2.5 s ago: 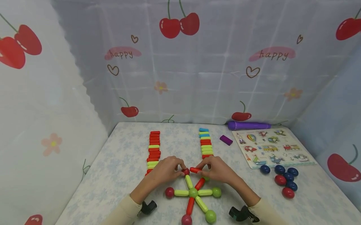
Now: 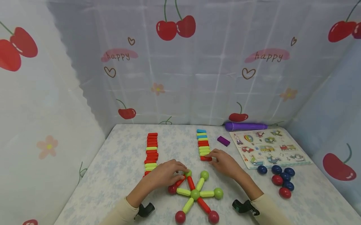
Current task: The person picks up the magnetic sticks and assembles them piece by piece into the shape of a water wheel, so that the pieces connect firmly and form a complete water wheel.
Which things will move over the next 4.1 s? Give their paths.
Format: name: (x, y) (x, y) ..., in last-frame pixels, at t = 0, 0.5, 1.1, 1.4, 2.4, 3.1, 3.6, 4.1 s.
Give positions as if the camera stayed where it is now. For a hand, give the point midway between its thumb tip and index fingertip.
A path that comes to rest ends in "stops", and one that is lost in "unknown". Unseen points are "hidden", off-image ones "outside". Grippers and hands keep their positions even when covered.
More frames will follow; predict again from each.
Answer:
red magnetic stick: (179, 182) (179, 185) (178, 185) (178, 186) (177, 187) (173, 194) (174, 197) (173, 198)
red magnetic stick: (206, 159) (206, 165) (193, 172) (193, 174) (192, 178) (183, 177) (181, 179) (180, 180)
lime green magnetic stick: (204, 154) (204, 154) (204, 154) (204, 154) (204, 154) (205, 156) (207, 160) (198, 166)
left hand: (187, 177) (187, 179) (188, 177) (188, 177) (187, 178) (177, 184) (185, 176) (187, 175)
right hand: (209, 161) (207, 166) (194, 173) (194, 176) (195, 176) (209, 161) (209, 163) (201, 167)

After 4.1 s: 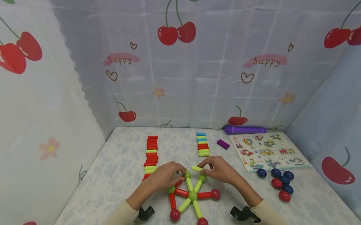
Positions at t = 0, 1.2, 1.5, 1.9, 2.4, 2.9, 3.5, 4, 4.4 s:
red magnetic stick: (173, 201) (173, 208) (173, 208) (173, 210) (176, 207) (192, 213) (195, 216) (195, 217) (196, 221)
red magnetic stick: (179, 182) (177, 186) (177, 187) (175, 188) (173, 186) (176, 195) (177, 201) (177, 201) (177, 207)
lime green magnetic stick: (198, 169) (193, 178) (193, 180) (192, 179) (187, 174) (181, 176) (180, 179) (179, 181) (177, 185)
lime green magnetic stick: (204, 154) (204, 154) (204, 154) (204, 154) (204, 154) (204, 154) (204, 154) (207, 162) (206, 166)
left hand: (187, 178) (187, 179) (187, 179) (185, 179) (180, 177) (176, 184) (179, 186) (185, 176) (184, 177)
right hand: (201, 170) (196, 179) (196, 180) (200, 178) (209, 184) (204, 173) (209, 159) (211, 164) (207, 168)

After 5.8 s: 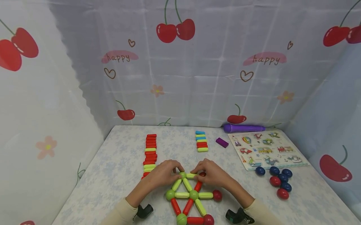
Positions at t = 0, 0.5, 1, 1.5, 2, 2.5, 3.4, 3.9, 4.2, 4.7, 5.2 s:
magnetic stick and ball wheel: (193, 195) (193, 190) (192, 186) (192, 189) (193, 190) (192, 191) (190, 194) (190, 196) (190, 196) (193, 192) (192, 191)
red magnetic stick: (195, 221) (198, 215) (206, 205) (208, 206) (208, 206) (208, 207) (209, 207) (209, 209) (209, 209) (213, 198) (212, 191)
red magnetic stick: (175, 207) (177, 204) (184, 207) (187, 212) (187, 213) (188, 215) (189, 219) (191, 221) (191, 221) (201, 216) (205, 211)
lime green magnetic stick: (177, 184) (175, 183) (173, 188) (173, 194) (173, 194) (172, 197) (171, 203) (171, 207) (172, 207) (179, 209) (183, 212)
lime green magnetic stick: (192, 176) (189, 172) (182, 171) (179, 176) (181, 174) (179, 176) (175, 182) (174, 186) (173, 186) (174, 188) (173, 191)
lime green magnetic stick: (202, 149) (202, 149) (202, 149) (202, 149) (203, 150) (205, 157) (191, 173) (189, 176) (190, 176) (187, 174) (182, 175)
left hand: (184, 176) (182, 174) (176, 178) (176, 183) (186, 175) (186, 174) (184, 174) (185, 177) (185, 177) (182, 178) (178, 181)
right hand: (194, 176) (202, 177) (205, 177) (203, 173) (205, 156) (208, 159) (195, 174) (194, 176) (200, 178) (199, 169) (207, 150)

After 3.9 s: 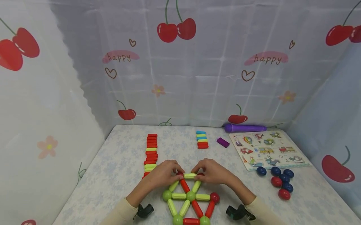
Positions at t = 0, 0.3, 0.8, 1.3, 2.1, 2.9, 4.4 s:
red magnetic stick: (210, 209) (210, 209) (214, 198) (212, 191) stops
red magnetic stick: (191, 221) (191, 221) (202, 217) (206, 212) stops
lime green magnetic stick: (172, 207) (172, 207) (179, 210) (184, 212) (187, 214) stops
lime green magnetic stick: (174, 186) (174, 186) (174, 188) (173, 191) (173, 195) stops
lime green magnetic stick: (190, 176) (190, 176) (188, 175) (183, 175) (181, 176) (182, 175) (181, 178)
red magnetic stick: (203, 147) (203, 147) (203, 147) (203, 147) (204, 154) (197, 172) (197, 173)
left hand: (185, 177) (185, 177) (183, 178) (178, 181) (182, 175) (187, 174) (190, 172)
right hand: (195, 176) (200, 178) (200, 169) (208, 150) (207, 155) (200, 174) (196, 175)

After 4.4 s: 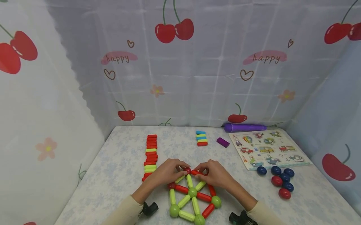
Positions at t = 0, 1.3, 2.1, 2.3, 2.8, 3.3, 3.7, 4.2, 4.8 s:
red magnetic stick: (145, 179) (148, 181) (185, 181) (194, 185) (193, 186) (194, 186) (194, 187) stops
dark blue magnetic ball: (262, 171) (262, 171) (262, 171) (262, 171) (262, 171) (261, 170) (261, 170) (261, 170) (197, 180)
left hand: (189, 172) (153, 185) (187, 182) (196, 186) (197, 187) (197, 188) (194, 185) (174, 186) (175, 186)
right hand: (196, 175) (199, 175) (208, 178) (208, 178) (208, 178) (241, 164) (261, 170) (258, 169) (200, 181)

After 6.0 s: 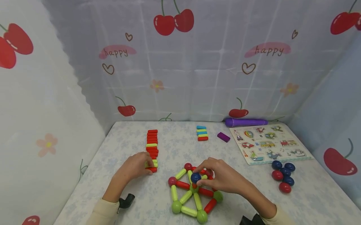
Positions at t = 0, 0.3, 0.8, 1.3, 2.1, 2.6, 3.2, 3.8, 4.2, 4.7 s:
red magnetic stick: (151, 169) (163, 166) (183, 173) stops
lime green magnetic stick: (153, 165) (153, 165) hidden hidden (153, 166) (166, 166) (173, 175) stops
left hand: (155, 172) (166, 169) (186, 176) (187, 176) (157, 169) (167, 169) (174, 175) (174, 179) (174, 180) (169, 182)
right hand: (197, 179) (197, 179) (197, 180) (197, 179) (197, 179) (197, 179) (197, 179) (228, 167) (279, 176) (286, 189)

